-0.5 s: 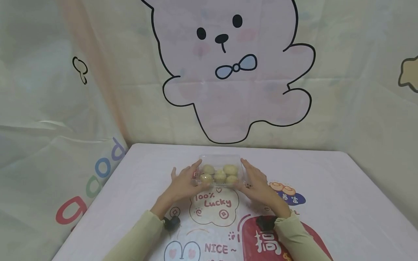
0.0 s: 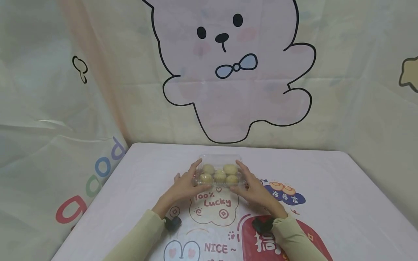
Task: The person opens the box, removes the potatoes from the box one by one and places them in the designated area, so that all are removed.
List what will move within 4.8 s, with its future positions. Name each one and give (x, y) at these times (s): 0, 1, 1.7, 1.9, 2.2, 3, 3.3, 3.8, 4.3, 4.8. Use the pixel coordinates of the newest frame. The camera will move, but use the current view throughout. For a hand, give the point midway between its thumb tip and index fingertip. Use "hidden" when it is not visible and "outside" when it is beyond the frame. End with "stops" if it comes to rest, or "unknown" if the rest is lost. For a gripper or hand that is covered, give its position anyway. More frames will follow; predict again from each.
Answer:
right hand: (236, 175) (236, 175) (238, 174) (239, 174) (240, 174) (243, 172) (243, 172) (244, 170) (244, 167) (245, 158)

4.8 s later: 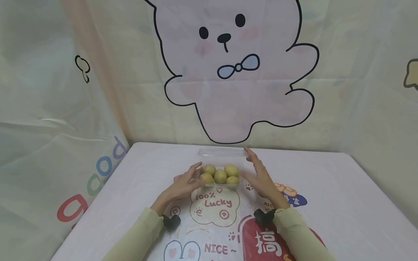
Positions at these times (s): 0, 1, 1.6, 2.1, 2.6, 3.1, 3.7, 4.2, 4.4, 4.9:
right hand: (246, 159) (245, 151) (243, 151) (241, 152) (237, 163) (235, 176) (232, 180) stops

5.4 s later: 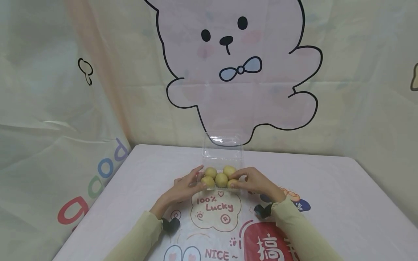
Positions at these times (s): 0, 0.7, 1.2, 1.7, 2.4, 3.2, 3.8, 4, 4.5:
small round yellow potato: (233, 184) (233, 182) (234, 182) (234, 181) (237, 178) (225, 185) (215, 196) (213, 200) (210, 209)
right hand: (232, 184) (234, 182) (235, 180) (235, 180) (238, 177) (224, 185) (215, 196) (213, 201) (209, 209)

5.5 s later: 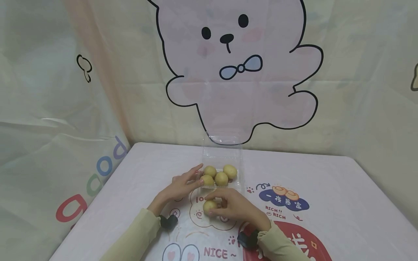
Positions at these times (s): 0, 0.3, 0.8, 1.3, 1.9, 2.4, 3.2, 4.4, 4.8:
right hand: (209, 208) (209, 208) (209, 207) (210, 206) (214, 200) (218, 191) (233, 178) (235, 173) (233, 171)

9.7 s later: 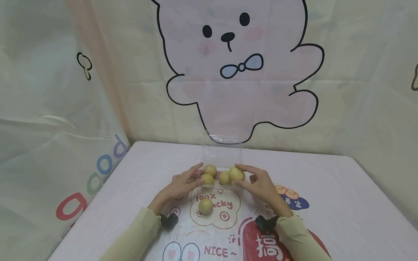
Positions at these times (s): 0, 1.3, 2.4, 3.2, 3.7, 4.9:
larger oval yellow potato: (236, 174) (230, 187) (225, 209) stops
right hand: (237, 175) (231, 188) (223, 210) (223, 211) (222, 212) (223, 206)

